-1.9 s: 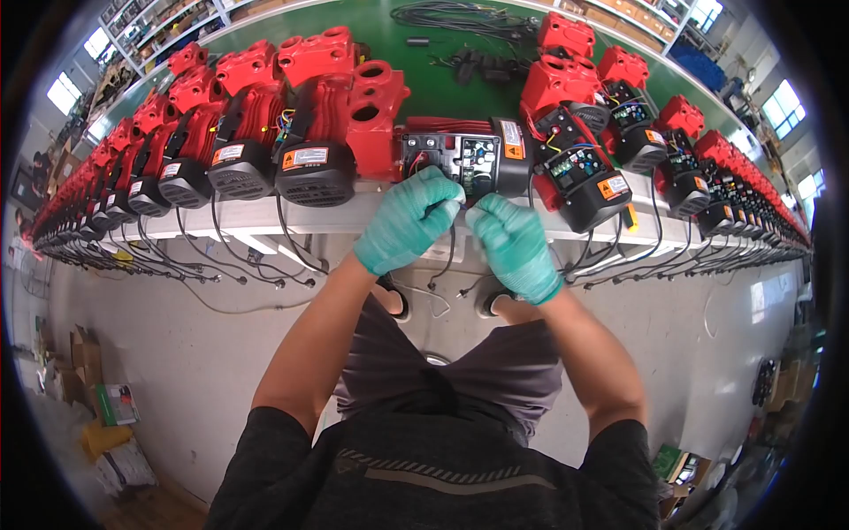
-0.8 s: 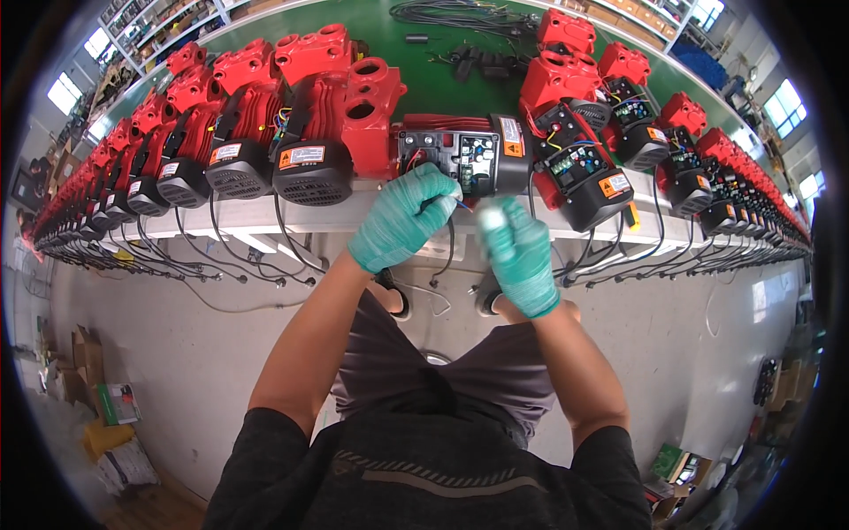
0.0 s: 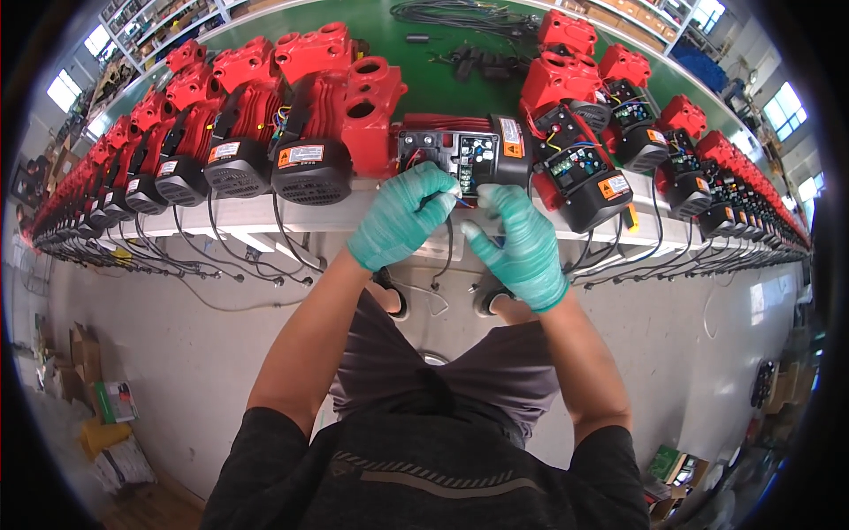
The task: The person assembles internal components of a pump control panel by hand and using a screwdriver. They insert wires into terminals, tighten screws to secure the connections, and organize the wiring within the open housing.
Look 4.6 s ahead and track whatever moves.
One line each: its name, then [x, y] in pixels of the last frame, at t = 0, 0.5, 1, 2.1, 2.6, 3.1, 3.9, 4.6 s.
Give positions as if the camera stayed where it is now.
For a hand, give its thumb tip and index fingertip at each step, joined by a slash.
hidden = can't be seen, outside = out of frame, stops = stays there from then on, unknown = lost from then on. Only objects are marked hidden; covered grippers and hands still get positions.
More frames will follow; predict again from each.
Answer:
right hand: [472, 216]/[482, 199] [473, 201]/[465, 220] [474, 214]/[474, 198] [476, 202]/[470, 210] [475, 215]/[477, 195] [480, 210]/[484, 197] [475, 213]/[479, 199] [479, 216]/[472, 194]

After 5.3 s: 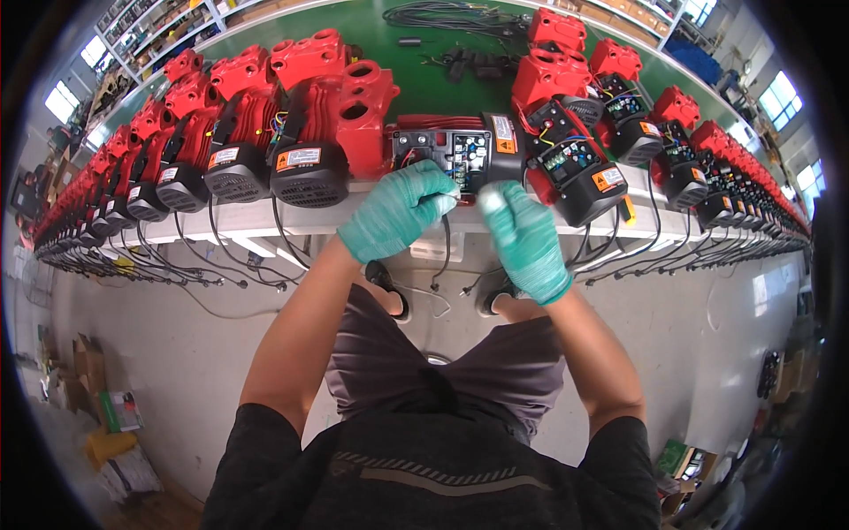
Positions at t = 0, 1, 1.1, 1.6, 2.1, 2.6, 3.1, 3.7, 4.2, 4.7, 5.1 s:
orange and dark green screwdriver: [625, 204] [625, 204] [625, 204] [625, 204] [625, 204] [632, 197] [636, 193] [591, 248] [561, 236] [523, 207] [513, 216]
thin reddish-brown wire: [463, 201] [458, 199] [460, 197] [453, 174] [448, 171] [435, 175] [444, 173] [451, 163] [455, 164] [454, 164] hidden
left hand: [449, 203]/[454, 193] [448, 204]/[452, 193] [452, 204]/[453, 195] [449, 206]/[457, 197] [441, 179]/[445, 164] [428, 180]/[433, 170] [437, 179]/[441, 166] [439, 183]/[447, 161] [447, 187]/[448, 163] [444, 185]/[447, 160] [449, 180]/[450, 158]
right hand: [482, 200]/[482, 199] [474, 214]/[467, 198] [467, 211]/[470, 198] [457, 176]/[462, 170] [457, 176]/[461, 171] [621, 172]/[621, 155] [637, 209]/[643, 206] [614, 290]/[665, 285] [564, 274]/[620, 269] [495, 272]/[566, 213] [506, 274]/[518, 232]

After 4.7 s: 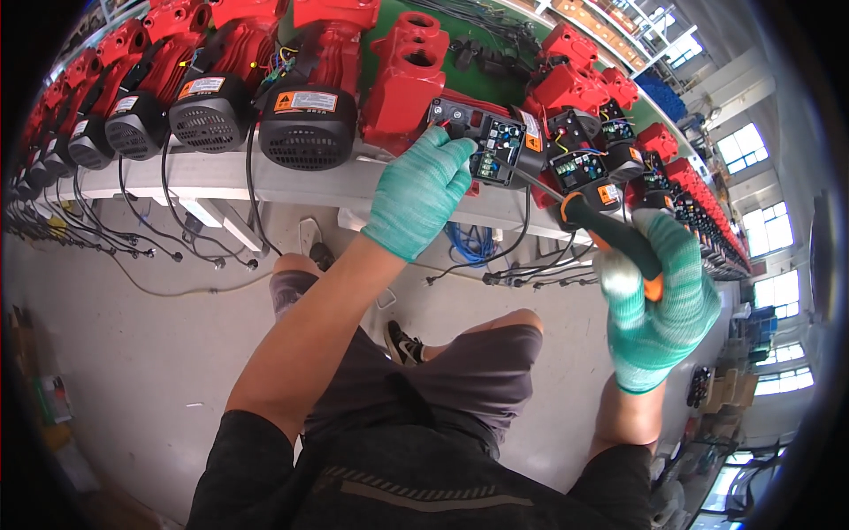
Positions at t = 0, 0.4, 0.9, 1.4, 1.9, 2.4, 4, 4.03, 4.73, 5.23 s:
orange and dark green screwdriver: [573, 207] [566, 213] [580, 202] [577, 207] [574, 206] [573, 209] [564, 211] [565, 211] [522, 176] [507, 165]
right hand: [571, 267]/[639, 221] [574, 271]/[611, 231] [599, 253]/[641, 204] [618, 256]/[641, 221] [607, 245]/[635, 216] [591, 263]/[629, 226] [571, 280]/[621, 230] [574, 275]/[621, 229] [495, 173]/[502, 150] [481, 157]/[481, 156]

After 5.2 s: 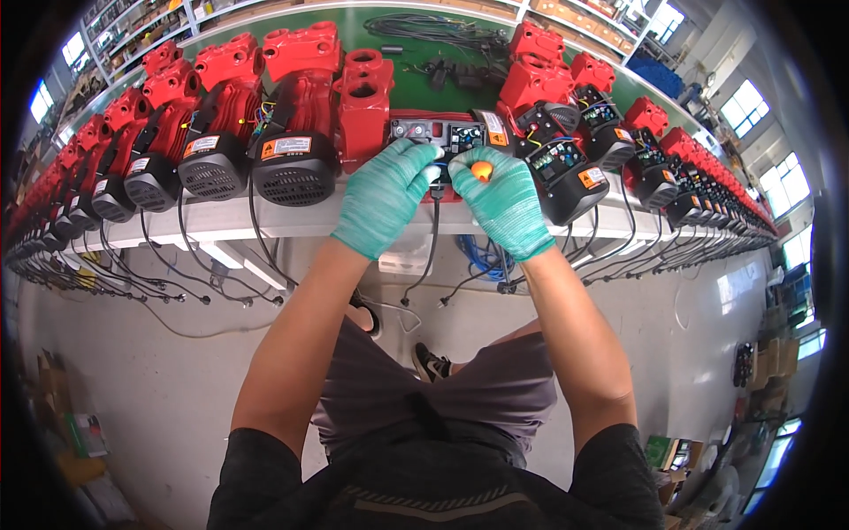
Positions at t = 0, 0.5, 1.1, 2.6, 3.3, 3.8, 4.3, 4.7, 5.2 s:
orange and dark green screwdriver: [482, 171] [475, 172] [584, 223] [565, 227] [558, 214] [535, 200] [517, 209] [506, 195] [495, 200]
left hand: [430, 171]/[434, 153] [434, 170]/[434, 156] [435, 168]/[435, 156] [438, 164]/[435, 152] [440, 164]/[441, 148] [444, 166]/[441, 151] [442, 167]/[441, 152] [444, 167]/[442, 151] [447, 173]/[447, 157]
right hand: [453, 168]/[455, 168] [456, 170]/[464, 163] [602, 205]/[638, 184] [586, 252]/[645, 230] [585, 245]/[643, 227] [555, 231]/[614, 210] [525, 257]/[574, 228] [513, 271]/[544, 187] [534, 270]/[533, 206]

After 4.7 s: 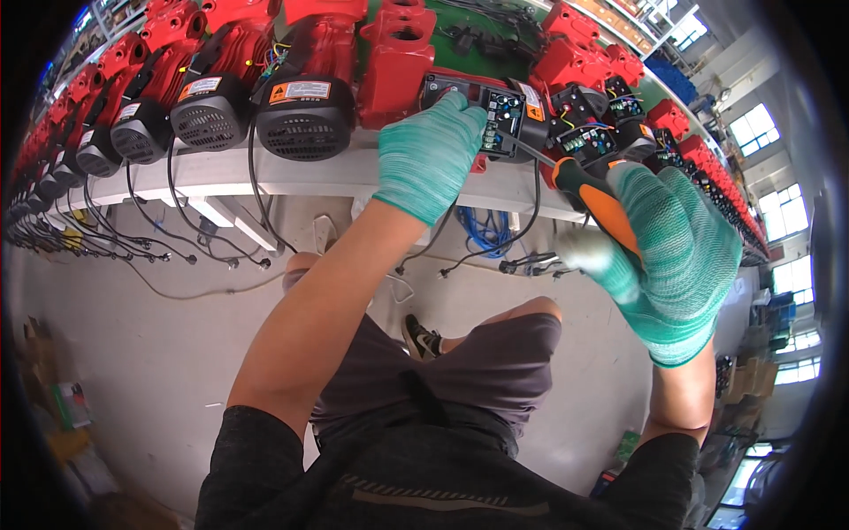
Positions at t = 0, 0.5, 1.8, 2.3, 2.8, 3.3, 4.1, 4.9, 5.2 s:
orange and dark green screwdriver: [566, 174] [560, 177] [575, 168] [577, 161] [575, 164] [575, 168] [564, 152] [588, 256] [499, 184]
left hand: [471, 134]/[470, 117] [474, 140]/[475, 124] [474, 141]/[473, 124] [474, 140]/[474, 128] [475, 142]/[477, 126] [473, 143]/[473, 126] [472, 141]/[470, 127] [460, 131]/[461, 110] [453, 130]/[454, 109]
right hand: [561, 258]/[610, 172] [591, 260]/[605, 191] [597, 219]/[599, 163] [617, 166]/[597, 156] [606, 187]/[583, 173] [610, 199]/[588, 191] [605, 185]/[589, 192] [542, 287]/[551, 259] [462, 198]/[480, 175]

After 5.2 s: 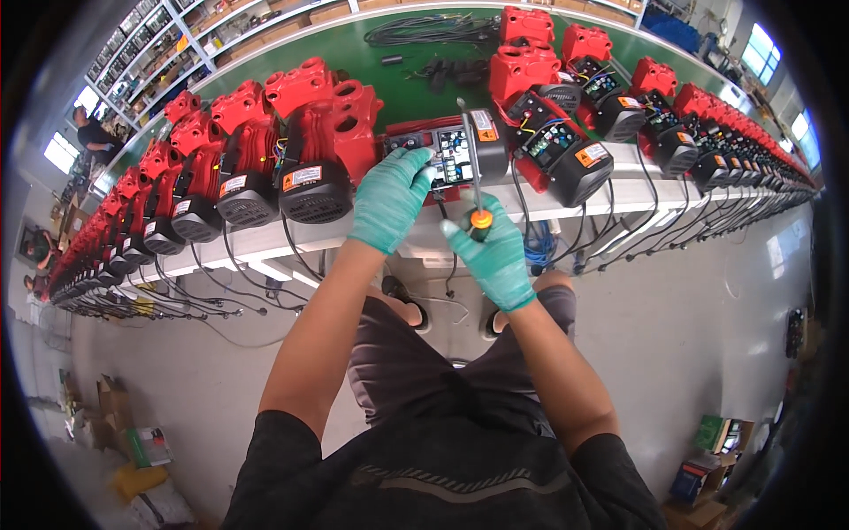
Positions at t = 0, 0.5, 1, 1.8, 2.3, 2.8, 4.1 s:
orange and dark green screwdriver: [479, 205] [473, 178] [463, 161] [495, 155] [570, 257] [534, 206] [485, 213]
left hand: [431, 170]/[428, 152] [409, 177]/[413, 158] [425, 187]/[424, 174] [430, 179]/[427, 173] [432, 179]/[428, 173] [438, 183]/[434, 168] [441, 184]/[437, 171]
right hand: [448, 225]/[462, 201] [447, 195]/[449, 190] [447, 184]/[451, 179] [478, 183]/[483, 178] [582, 289]/[595, 265] [563, 240]/[613, 213] [496, 253]/[517, 229]

